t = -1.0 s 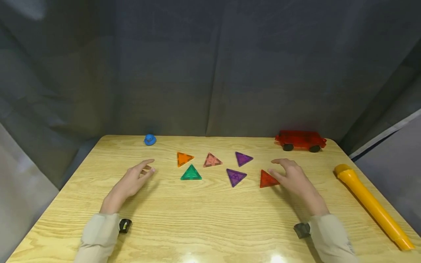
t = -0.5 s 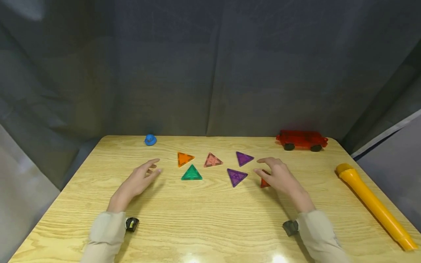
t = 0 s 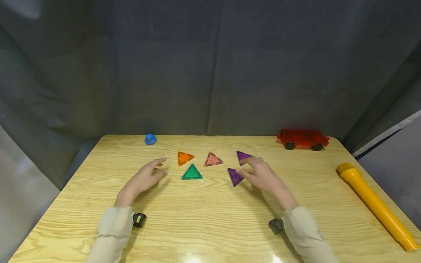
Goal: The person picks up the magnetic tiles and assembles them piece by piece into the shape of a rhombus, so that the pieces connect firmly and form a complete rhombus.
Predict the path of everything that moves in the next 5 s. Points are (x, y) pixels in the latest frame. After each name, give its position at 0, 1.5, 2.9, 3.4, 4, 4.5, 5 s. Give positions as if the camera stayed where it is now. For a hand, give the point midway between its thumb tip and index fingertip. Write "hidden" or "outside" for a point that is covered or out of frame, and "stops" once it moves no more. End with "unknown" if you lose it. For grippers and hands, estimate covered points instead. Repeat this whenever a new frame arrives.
orange triangular magnetic tile: (184, 158) (184, 157) (181, 165) (177, 172) (180, 178) stops
green triangular magnetic tile: (192, 173) (191, 173) (196, 178) (197, 181) stops
left hand: (175, 163) (188, 167) (185, 176) (188, 183) (193, 187) (190, 174) (190, 175)
right hand: (243, 166) (207, 182) (211, 190) (213, 193) (215, 195) (211, 184) (206, 179)

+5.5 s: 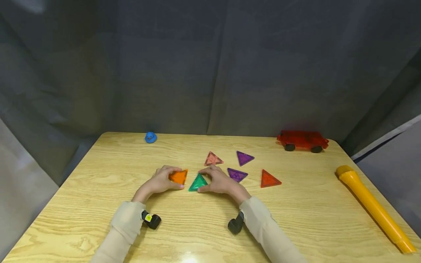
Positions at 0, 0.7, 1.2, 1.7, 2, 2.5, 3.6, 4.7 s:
orange triangular magnetic tile: (180, 177) (189, 186) (191, 186) (193, 188) (192, 190) stops
green triangular magnetic tile: (199, 183) (205, 190) (204, 190) (207, 190) (206, 193) (206, 194) stops
left hand: (190, 176) (201, 183) (204, 185) (204, 186) (203, 188) stops
right hand: (204, 179) (209, 184) (209, 184) (212, 186) (213, 189) (213, 192) (210, 192) (212, 178)

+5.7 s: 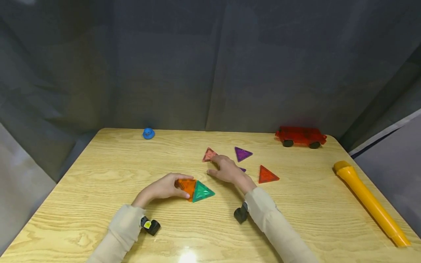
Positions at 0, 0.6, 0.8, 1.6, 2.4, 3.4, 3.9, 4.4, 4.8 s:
pink triangular magnetic tile: (210, 155) (206, 161) (205, 166) (207, 172) (207, 174) (211, 178) (210, 180) stops
right hand: (215, 163) (212, 169) (212, 172) (216, 171) (213, 175) (220, 173) (217, 175) stops

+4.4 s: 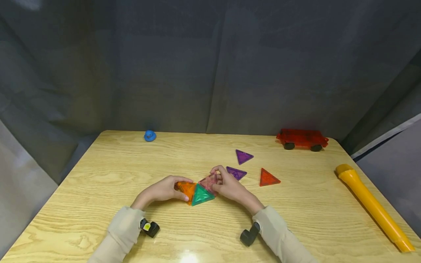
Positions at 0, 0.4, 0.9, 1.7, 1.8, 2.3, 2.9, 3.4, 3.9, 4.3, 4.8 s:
right hand: (217, 178) (216, 178) (213, 177) (208, 182) (208, 183) (207, 184) (207, 184) (209, 183) (213, 187) (214, 187) (212, 184)

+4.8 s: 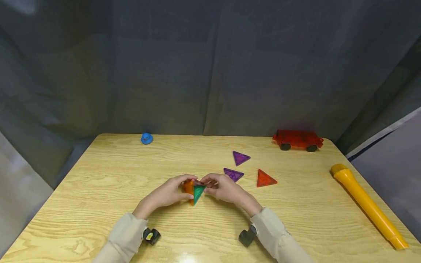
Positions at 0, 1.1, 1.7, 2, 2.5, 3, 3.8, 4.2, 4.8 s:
orange triangular magnetic tile: (189, 190) (184, 183) stops
green triangular magnetic tile: (198, 193) (192, 185) (192, 185) (192, 185) (192, 186) (192, 185) (192, 185) (192, 185) hidden
pink triangular magnetic tile: (200, 183) (192, 177) stops
purple triangular magnetic tile: (233, 175) (233, 175) (232, 175) (232, 176) (230, 178) (224, 184) (217, 192) stops
left hand: (202, 185) (196, 179) (196, 178) (196, 178) (196, 178) (196, 178) (195, 178) (195, 173) (219, 184)
right hand: (209, 186) (218, 182) (234, 177) (237, 178) (236, 181) (230, 187) (225, 194) (242, 181) (265, 177)

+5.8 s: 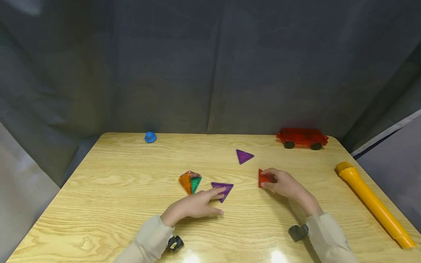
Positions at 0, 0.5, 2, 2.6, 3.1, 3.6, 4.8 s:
red triangular magnetic tile: (265, 179) (259, 184) (254, 186) (247, 190) (246, 191) (243, 192) (239, 194)
left hand: (230, 197) (232, 200) (232, 190) stops
right hand: (266, 177) (262, 182) (257, 185) (249, 190) (247, 190) (244, 191) (244, 194)

